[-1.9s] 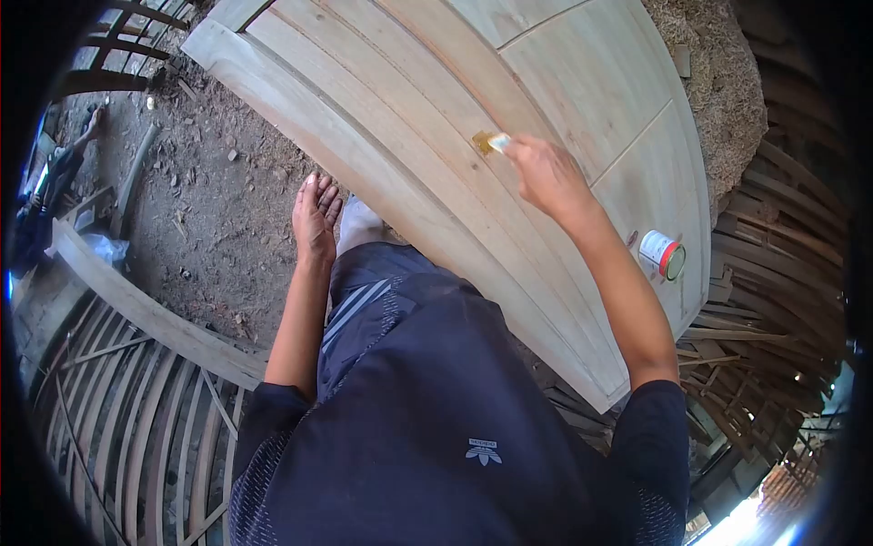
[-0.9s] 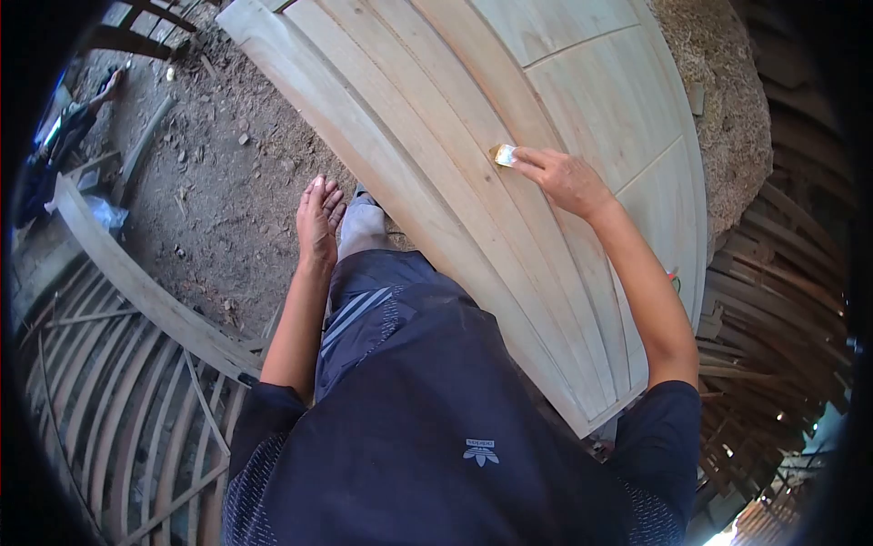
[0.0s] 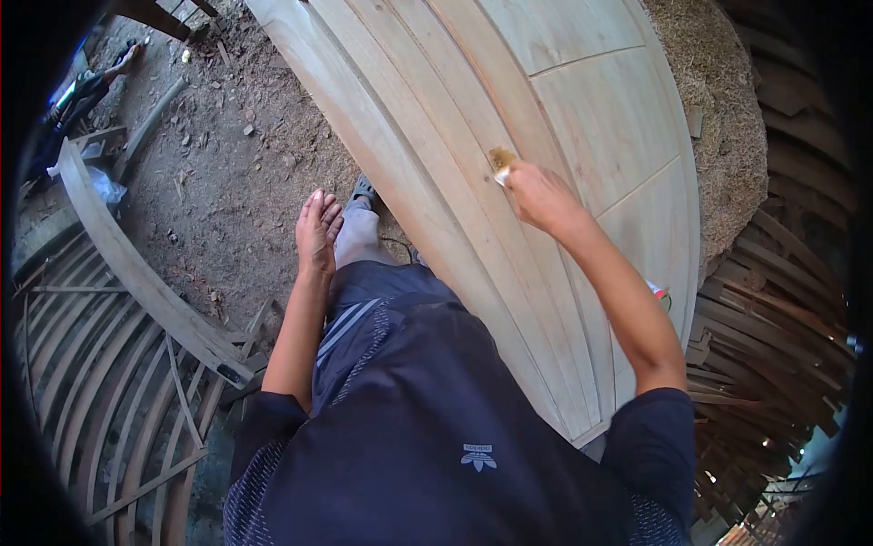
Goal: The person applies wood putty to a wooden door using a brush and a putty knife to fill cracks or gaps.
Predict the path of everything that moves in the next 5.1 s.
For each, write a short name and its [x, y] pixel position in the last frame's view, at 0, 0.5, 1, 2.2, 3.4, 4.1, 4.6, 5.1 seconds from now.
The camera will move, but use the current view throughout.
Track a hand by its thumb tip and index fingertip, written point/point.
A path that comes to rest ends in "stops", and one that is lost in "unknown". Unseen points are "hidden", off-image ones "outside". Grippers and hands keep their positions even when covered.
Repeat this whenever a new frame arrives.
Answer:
putty knife with wooden handle: [510, 182] [540, 181] [532, 190] [513, 191] [511, 163] [505, 160] [528, 164] [530, 186]
right hand: [523, 182]/[513, 180] [556, 181]/[541, 177] [538, 200]/[524, 187] [513, 199]/[513, 183] [530, 176]/[514, 170] [520, 172]/[508, 167] [552, 172]/[529, 166] [550, 194]/[539, 193]

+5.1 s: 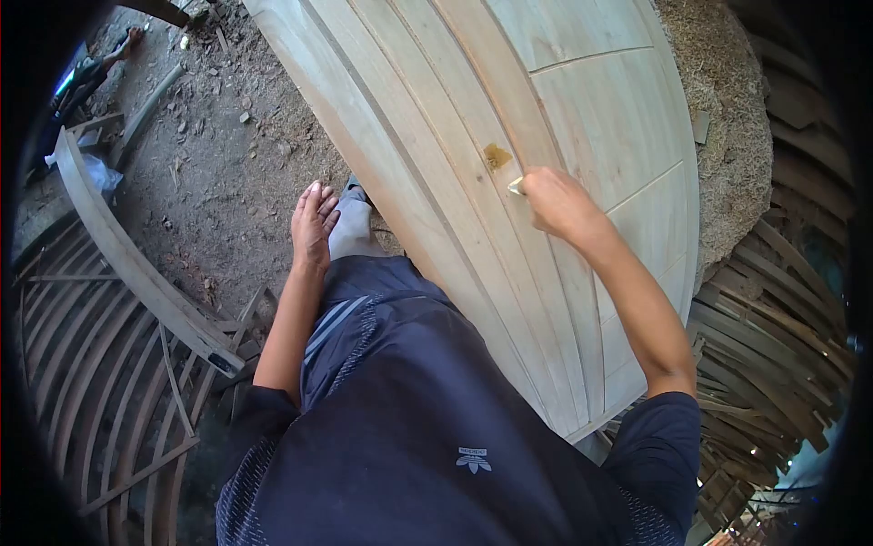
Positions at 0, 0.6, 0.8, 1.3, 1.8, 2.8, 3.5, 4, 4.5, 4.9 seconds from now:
putty knife with wooden handle: [524, 188] [509, 203] [505, 197] [505, 192] [516, 175] [504, 156] [443, 210] [385, 177] [375, 170] [374, 166]
left hand: [313, 186]/[321, 181] [315, 187]/[320, 183] [316, 188]/[321, 184] [320, 187]/[325, 184] [317, 187]/[322, 182] [323, 183]/[327, 181] [448, 250]/[454, 238] [403, 205]/[406, 192] [395, 198]/[396, 184] [393, 193]/[395, 182]
right hand: [545, 198]/[534, 196] [513, 210]/[511, 194] [507, 199]/[506, 184] [510, 195]/[508, 178] [516, 185]/[512, 164] [523, 168]/[516, 168] [452, 200]/[460, 182] [493, 169]/[509, 178] [493, 171]/[511, 181] [495, 174]/[511, 188]

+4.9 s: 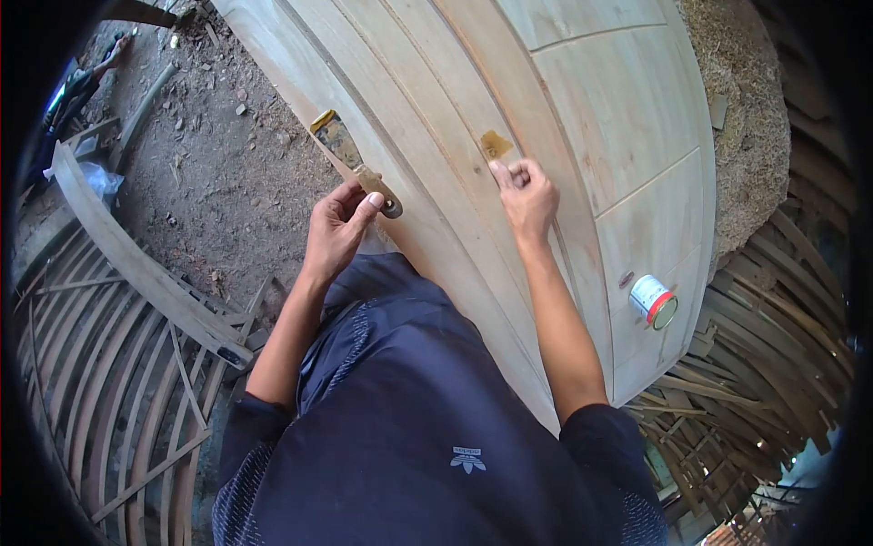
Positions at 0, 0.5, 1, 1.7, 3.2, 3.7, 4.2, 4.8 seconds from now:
putty knife with wooden handle: [356, 165] [366, 164] [487, 210] [514, 153] [491, 182] [494, 219] [487, 178] [496, 208]
left hand: [377, 194]/[381, 180] [383, 199]/[386, 181] [454, 260]/[458, 240] [392, 232]/[394, 202] [340, 188]/[340, 173] [305, 166]/[321, 163] [330, 157]/[361, 165] [335, 154]/[361, 167]
right hand: [493, 165]/[511, 179] [518, 216]/[533, 225] [483, 225]/[482, 201] [526, 171]/[519, 164] [492, 201]/[491, 196] [503, 225]/[500, 222] [490, 199]/[491, 184] [498, 226]/[500, 220]

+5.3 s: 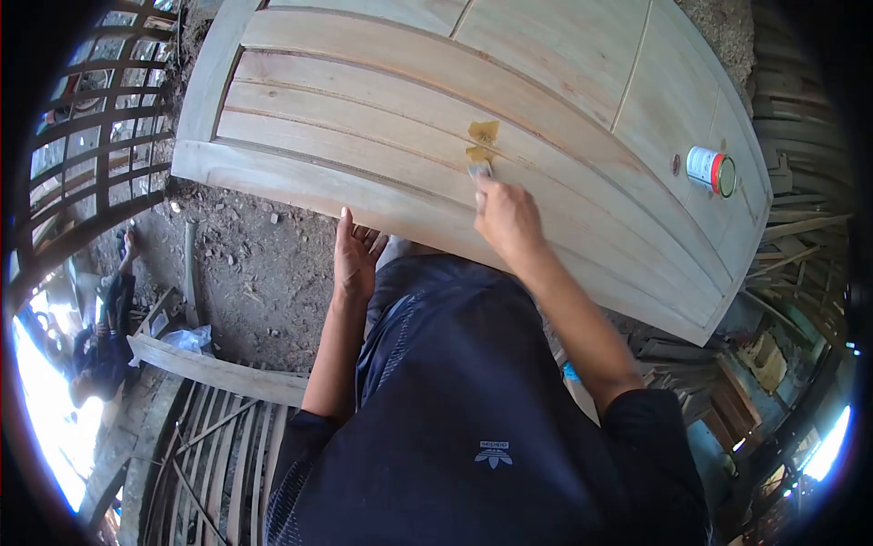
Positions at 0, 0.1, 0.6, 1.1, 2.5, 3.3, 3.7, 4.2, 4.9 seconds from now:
putty knife with wooden handle: [484, 182] [488, 188] [524, 189] [493, 194] [512, 175] [553, 272] [583, 314] [607, 346] [606, 326]
left hand: [343, 210]/[365, 205] [343, 208]/[366, 204] [344, 212]/[367, 207] [346, 207]/[368, 203] [348, 212]/[364, 206] [360, 206]/[369, 201] [367, 199]/[386, 202] [385, 189]/[400, 192] [369, 212]/[374, 211]
right hand: [484, 195]/[482, 176] [492, 199]/[487, 185] [539, 198]/[526, 185] [496, 194]/[494, 184] [531, 188]/[521, 185] [557, 276]/[547, 258] [591, 313]/[587, 297] [613, 345]/[615, 334] [615, 323]/[612, 310]

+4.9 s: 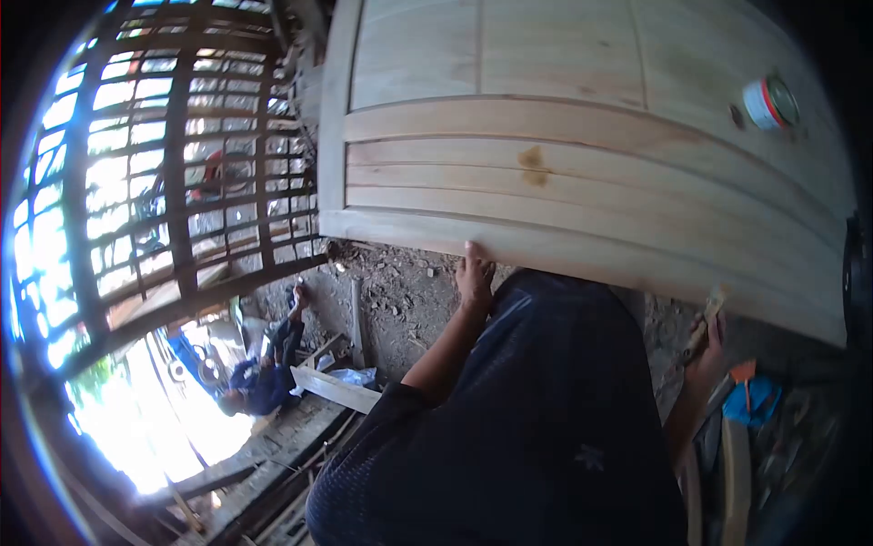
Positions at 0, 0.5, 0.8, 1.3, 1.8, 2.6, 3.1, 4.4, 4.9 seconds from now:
putty knife with wooden handle: [707, 325] [670, 272] [645, 244] [732, 289] [749, 354] [800, 301] [803, 286] [797, 241] [778, 233]
white and red putty can: [767, 104] [767, 104] [767, 104] [767, 104] [766, 108] [759, 213] stops
round metal can lid: [783, 101] [783, 101] [783, 101] [783, 101] [780, 99] [774, 221] [772, 217] [642, 234] [715, 230]
left hand: [461, 243]/[473, 244] [426, 256]/[439, 253] [438, 270]/[445, 266] [715, 194]/[711, 146] [786, 132]/[787, 80] [770, 250]/[789, 204] [771, 252]/[782, 195] [680, 247]/[638, 196] [748, 271]/[721, 197]
right hand: [714, 319]/[711, 304] [681, 268]/[675, 248] [657, 240]/[638, 209] [743, 286]/[737, 261] [759, 354]/[757, 336] [808, 301]/[805, 285] [810, 283]/[806, 270] [802, 247]/[795, 244] [786, 244]/[778, 229]

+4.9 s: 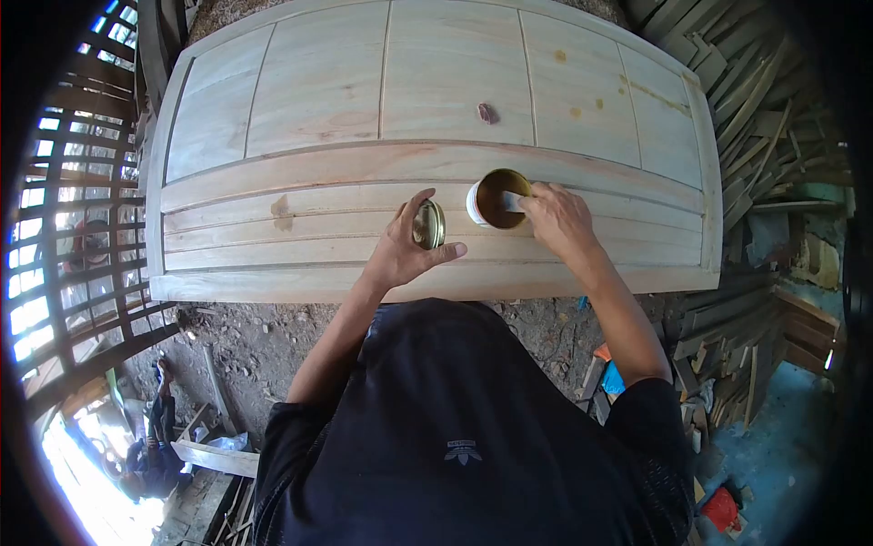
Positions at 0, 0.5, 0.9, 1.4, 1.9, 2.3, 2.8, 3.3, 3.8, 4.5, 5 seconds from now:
putty knife with wooden handle: [525, 205] [539, 217] [567, 228] [562, 209] [337, 202] [165, 237] [166, 228] [171, 224] [167, 223] stops
round metal can lid: [428, 225] [455, 218] [514, 199] [512, 198] [504, 199] [504, 199] [504, 199] hidden hidden hidden hidden
left hand: [463, 251]/[428, 192] [491, 250]/[453, 186] [524, 240]/[523, 170] [523, 230]/[526, 173] [238, 267]/[202, 255] [154, 300]/[160, 306] [161, 293]/[166, 291] stops
right hand: [538, 212]/[524, 201] [552, 233]/[543, 213] [573, 225]/[560, 212] [576, 205]/[557, 187] [332, 195]/[334, 168] [163, 236]/[166, 233] [167, 231]/[165, 228] [172, 224]/[173, 224] [168, 225]/[168, 224] [166, 216]/[163, 220] [164, 224]/[165, 225]

